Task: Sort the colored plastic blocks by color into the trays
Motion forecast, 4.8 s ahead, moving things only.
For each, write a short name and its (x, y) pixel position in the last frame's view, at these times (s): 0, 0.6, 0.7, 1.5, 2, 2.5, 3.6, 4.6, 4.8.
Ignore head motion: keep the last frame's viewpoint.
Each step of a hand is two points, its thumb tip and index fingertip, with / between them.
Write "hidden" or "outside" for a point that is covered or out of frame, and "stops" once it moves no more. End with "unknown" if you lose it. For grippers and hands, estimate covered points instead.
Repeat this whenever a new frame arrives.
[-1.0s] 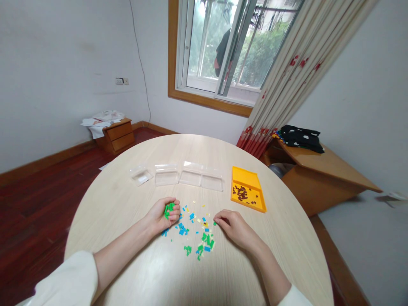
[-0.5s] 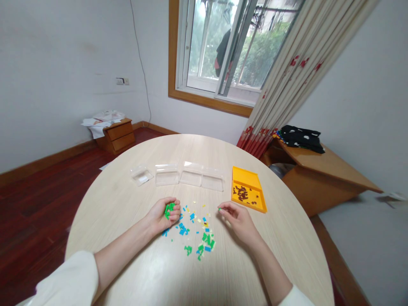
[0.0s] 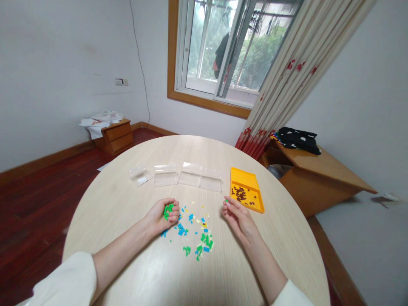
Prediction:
small green plastic block: (203, 238) (203, 238) (203, 238) (203, 238) (203, 238) (202, 237) (205, 226) (214, 209) (217, 208)
left hand: (176, 202)/(172, 204) (177, 202)/(176, 203) (179, 203)/(183, 204) (177, 200)/(171, 204) (176, 200)/(170, 203) (176, 201)/(170, 204) (176, 201)/(179, 201) stops
right hand: (227, 204)/(226, 198) (229, 202)/(225, 201) (225, 204)/(222, 202) (210, 215)/(206, 213) (209, 243)/(204, 241) (203, 242)/(201, 238) (206, 227)/(205, 228) (214, 211)/(214, 207) (214, 211)/(217, 209)

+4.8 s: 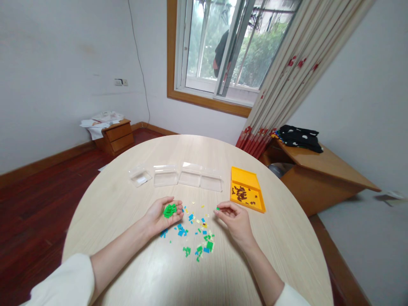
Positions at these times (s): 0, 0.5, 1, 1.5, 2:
bunch of green plastic blocks: (170, 210) (176, 218) (177, 219) (167, 208) (167, 208)
small green plastic block: (217, 208) (212, 212) (206, 213) hidden hidden
left hand: (175, 200)/(178, 200) (181, 205)/(190, 210) (184, 208)/(187, 210) (176, 200)/(169, 204) (176, 200)/(170, 203)
right hand: (214, 211)/(217, 209) (212, 212)/(209, 211) (207, 217)/(200, 212) (201, 234)/(196, 233) (200, 223)/(199, 229)

